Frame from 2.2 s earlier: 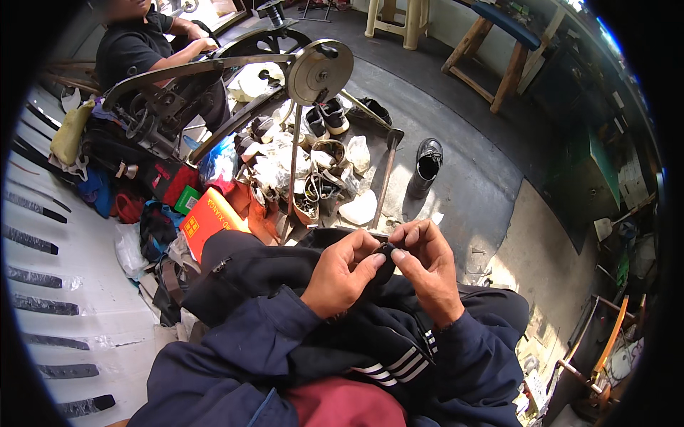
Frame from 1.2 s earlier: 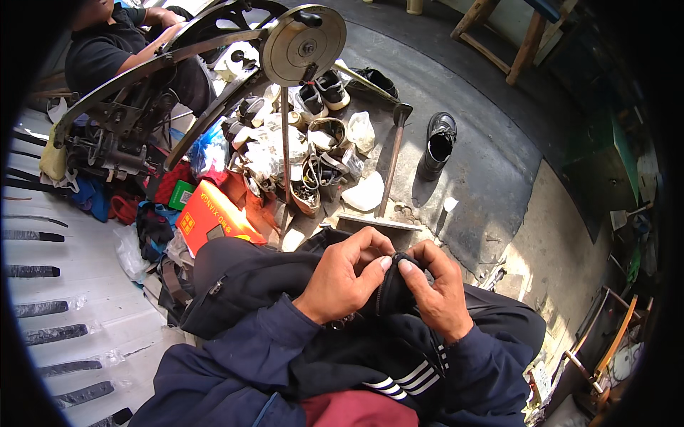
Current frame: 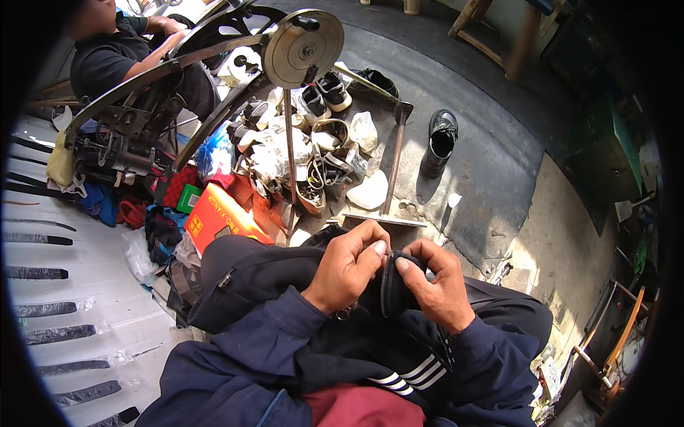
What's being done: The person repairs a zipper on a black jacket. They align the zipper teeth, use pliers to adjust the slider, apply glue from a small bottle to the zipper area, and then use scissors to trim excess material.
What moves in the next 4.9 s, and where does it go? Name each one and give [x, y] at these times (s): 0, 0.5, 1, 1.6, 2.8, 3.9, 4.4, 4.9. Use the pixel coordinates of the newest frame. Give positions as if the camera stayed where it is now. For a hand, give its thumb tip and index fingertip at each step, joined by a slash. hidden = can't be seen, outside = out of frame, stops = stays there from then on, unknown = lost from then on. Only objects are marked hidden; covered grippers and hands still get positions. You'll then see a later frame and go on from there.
left hand: [382, 243]/[385, 250] [386, 264]/[383, 261] [385, 267]/[385, 262] [387, 265]/[387, 261] [386, 239]/[388, 249] [389, 264]/[384, 259] stops

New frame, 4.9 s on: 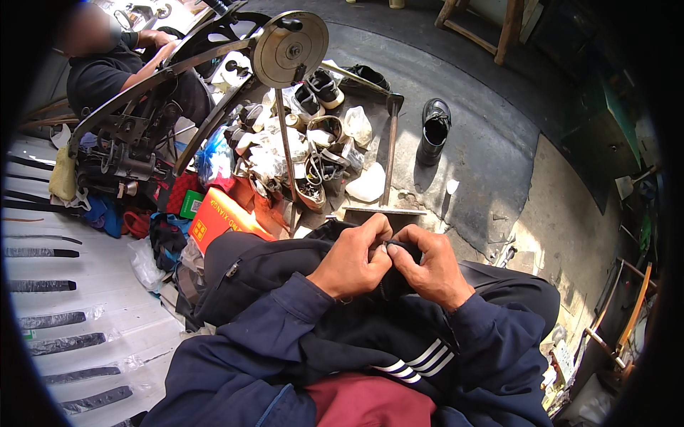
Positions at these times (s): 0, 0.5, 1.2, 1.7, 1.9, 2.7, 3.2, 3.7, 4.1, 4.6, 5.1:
left hand: [383, 248]/[384, 241] [381, 246]/[382, 241] [382, 243]/[383, 240] [382, 228]/[385, 235] [384, 234]/[385, 235] [389, 242]/[385, 241] [394, 247]/[393, 245] [394, 248]/[393, 246] [394, 244]/[394, 244] stops
right hand: [393, 249]/[398, 245] [392, 248]/[397, 246] [392, 250]/[397, 246] [394, 241]/[397, 238] [395, 242]/[399, 237] [397, 241]/[400, 236] [405, 242]/[409, 237] stops

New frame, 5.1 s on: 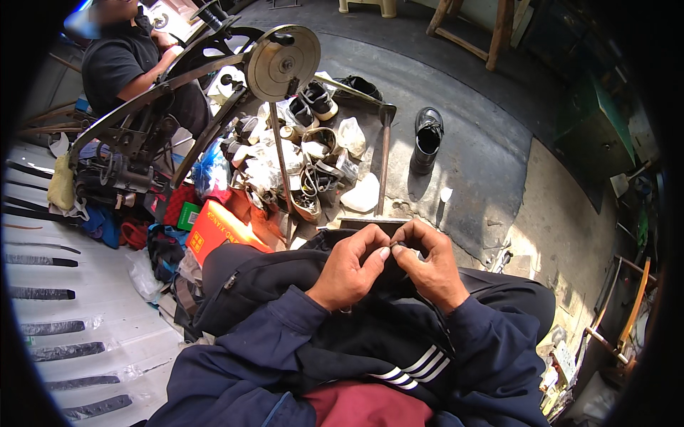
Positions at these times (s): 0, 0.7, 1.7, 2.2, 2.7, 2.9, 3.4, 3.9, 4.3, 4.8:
left hand: [387, 251]/[386, 251] [389, 254]/[388, 253] [386, 253]/[385, 251] [375, 235]/[375, 235] [386, 244]/[380, 242] [383, 242]/[373, 230] [391, 247]/[382, 240] [383, 247]/[377, 237] [377, 245]/[376, 238] [378, 238]/[381, 238]
right hand: [397, 249]/[398, 245] [401, 247]/[400, 246] [394, 250]/[396, 244] [405, 233]/[412, 216] [397, 241]/[390, 231] [393, 241]/[385, 234] [396, 239]/[390, 236] [395, 244]/[396, 243] [386, 253]/[390, 251] [391, 246]/[392, 249]

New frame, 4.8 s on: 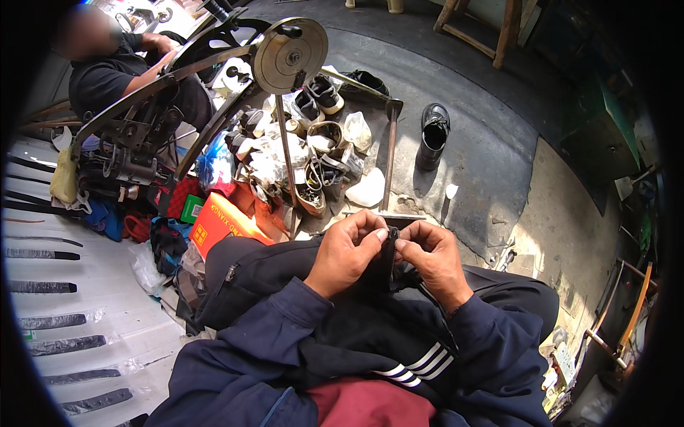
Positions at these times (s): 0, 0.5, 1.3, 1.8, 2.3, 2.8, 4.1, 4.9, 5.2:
black jacket with white stripes: [370, 327] [369, 327] [370, 326] [370, 326] [369, 326] [370, 326] [246, 279] [250, 279] [320, 325]
large metal scissors: [315, 172] [315, 172] [315, 172] [315, 172] [315, 172] [315, 172] [318, 180] [311, 164] [351, 119]
left hand: [384, 233]/[387, 233] [386, 237]/[383, 237] [385, 239]/[384, 236] [385, 242]/[381, 236] [385, 241]/[386, 237] [396, 249]/[383, 240] [311, 273]/[311, 274] [333, 256]/[331, 255] [342, 243]/[341, 244]
right hand: [397, 242]/[398, 244] [395, 245]/[397, 248] [399, 242]/[398, 245] [402, 237]/[400, 242] [402, 235]/[398, 242] [404, 236]/[402, 242] [328, 201]/[335, 183] [312, 177]/[316, 178] [353, 171]/[349, 142]

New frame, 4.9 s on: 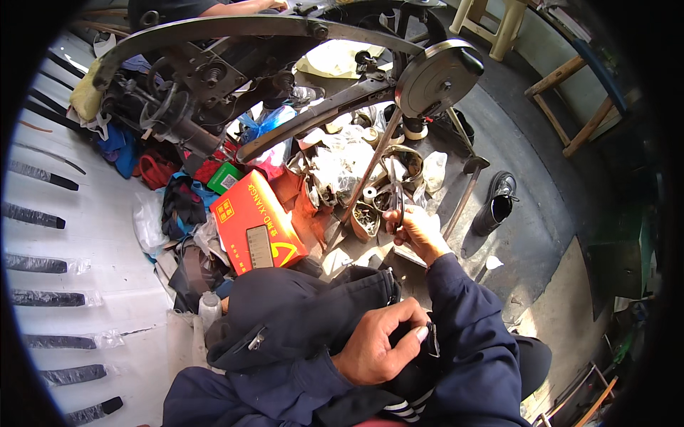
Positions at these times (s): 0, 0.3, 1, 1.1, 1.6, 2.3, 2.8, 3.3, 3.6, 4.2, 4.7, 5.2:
black jacket with white stripes: [315, 326] [379, 388] [413, 371] [414, 375] [410, 380] [408, 378] [406, 375] [408, 376] [413, 378] stops
large metal scissors: [397, 199] [503, 214] [504, 309] [503, 308] [482, 304] [486, 344] [474, 348] [478, 346] [487, 350] [481, 345] [484, 344] [476, 336]
left hand: [423, 333]/[420, 330] [437, 323]/[433, 322] [468, 309]/[467, 303] [467, 307]/[468, 299] [455, 303]/[451, 299] [447, 276]/[449, 270] [441, 267]/[443, 263] [442, 269]/[441, 265] [438, 269]/[438, 266] [434, 271]/[433, 266] [439, 274]/[438, 268] [439, 273]/[437, 272]
right hand: [390, 211]/[390, 211] [470, 253]/[468, 212] [463, 313]/[474, 301] [463, 312]/[475, 302] [452, 314]/[466, 301] [463, 344]/[448, 341] [465, 341]/[443, 354] [468, 336]/[445, 353] [478, 336]/[448, 356] [466, 337]/[444, 356] [466, 335]/[446, 354] [459, 326]/[439, 348]

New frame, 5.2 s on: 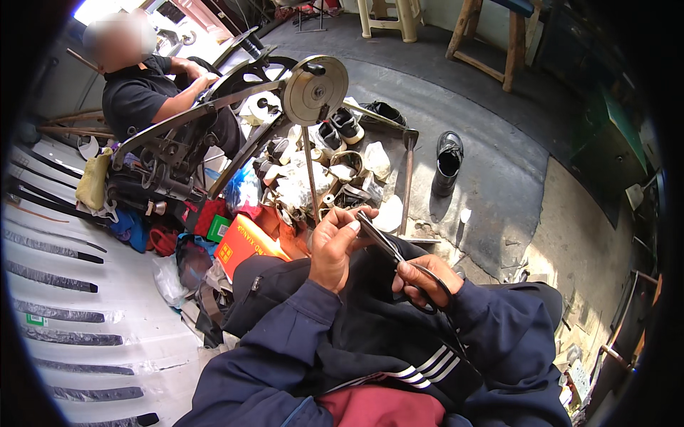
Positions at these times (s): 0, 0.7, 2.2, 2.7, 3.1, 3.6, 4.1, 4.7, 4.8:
large metal scissors: [397, 256] [392, 258] [429, 224] [454, 218] [448, 220] [433, 228] [438, 224] stops
left hand: [357, 223]/[354, 222] [357, 225]/[357, 224] [383, 240]/[383, 240] [382, 258]/[383, 263] [395, 249]/[395, 240] [392, 246]/[392, 241] [395, 251]/[395, 243] [386, 237]/[385, 231] [393, 246]/[392, 241]
right hand: [397, 262]/[399, 292] [394, 260]/[393, 297] [404, 251]/[417, 234] [422, 238]/[430, 228] [417, 244]/[425, 233] [406, 254]/[415, 238] stops

